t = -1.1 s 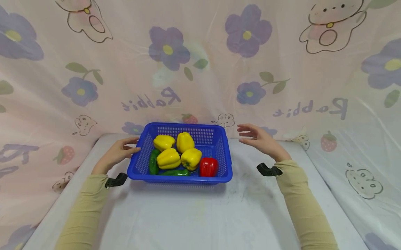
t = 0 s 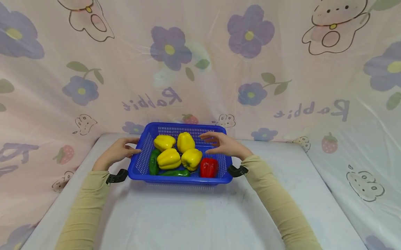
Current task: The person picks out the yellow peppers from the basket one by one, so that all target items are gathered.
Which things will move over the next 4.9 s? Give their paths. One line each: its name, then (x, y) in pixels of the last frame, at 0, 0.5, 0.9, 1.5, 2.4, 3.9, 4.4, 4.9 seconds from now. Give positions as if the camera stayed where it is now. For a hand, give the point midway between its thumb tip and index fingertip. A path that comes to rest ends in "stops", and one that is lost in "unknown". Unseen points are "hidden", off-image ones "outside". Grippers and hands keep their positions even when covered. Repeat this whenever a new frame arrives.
right hand: (204, 146) (197, 149) (194, 149) (192, 153) (191, 157) (192, 159) stops

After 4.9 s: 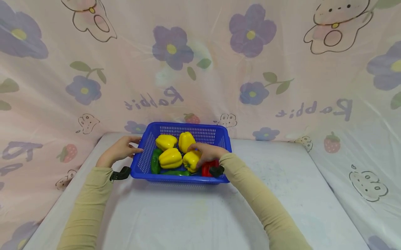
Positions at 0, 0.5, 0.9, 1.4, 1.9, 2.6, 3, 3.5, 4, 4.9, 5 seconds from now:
yellow bell pepper: (192, 161) (194, 154) (198, 148) (207, 144) (218, 140) (235, 134) (243, 135) (245, 139) (244, 145) (241, 150) (241, 150)
right hand: (193, 160) (194, 153) (199, 147) (210, 142) (222, 138) (242, 129) (250, 131) (253, 134) (251, 139) (248, 144) (248, 145)

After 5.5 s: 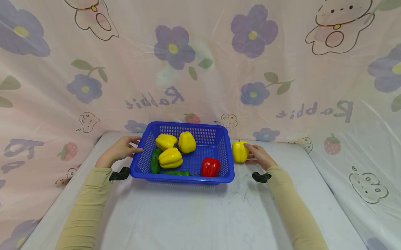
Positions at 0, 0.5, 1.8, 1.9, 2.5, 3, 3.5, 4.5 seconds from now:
right hand: (248, 146) (249, 146) (255, 130) (255, 127) (238, 122) (218, 129) (202, 136) (189, 144)

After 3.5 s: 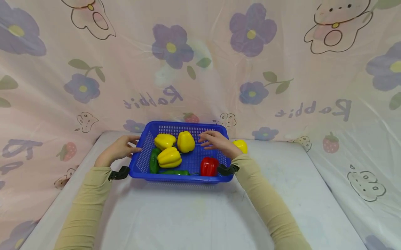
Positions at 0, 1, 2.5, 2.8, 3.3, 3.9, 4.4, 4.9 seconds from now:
right hand: (201, 136) (188, 144) (181, 153) (180, 154) (177, 155) (176, 158) (173, 159) (176, 156)

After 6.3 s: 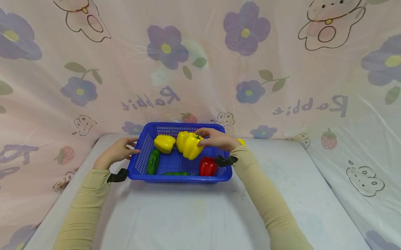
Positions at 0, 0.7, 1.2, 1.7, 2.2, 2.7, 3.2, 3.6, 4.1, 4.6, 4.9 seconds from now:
yellow bell pepper: (193, 147) (205, 142) (218, 141) (234, 142) (248, 143) (256, 148) (258, 150) (258, 152) (256, 155) stops
right hand: (197, 140) (209, 136) (222, 132) (241, 133) (255, 134) (263, 137) (268, 140) (268, 143) (265, 146) stops

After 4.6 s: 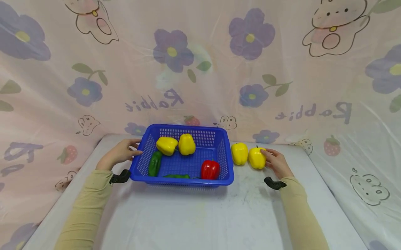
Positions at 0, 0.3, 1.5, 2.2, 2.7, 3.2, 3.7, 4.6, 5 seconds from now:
right hand: (266, 150) (266, 148) (274, 138) (253, 125) (236, 124) (218, 127) (208, 132) (203, 136) (200, 138)

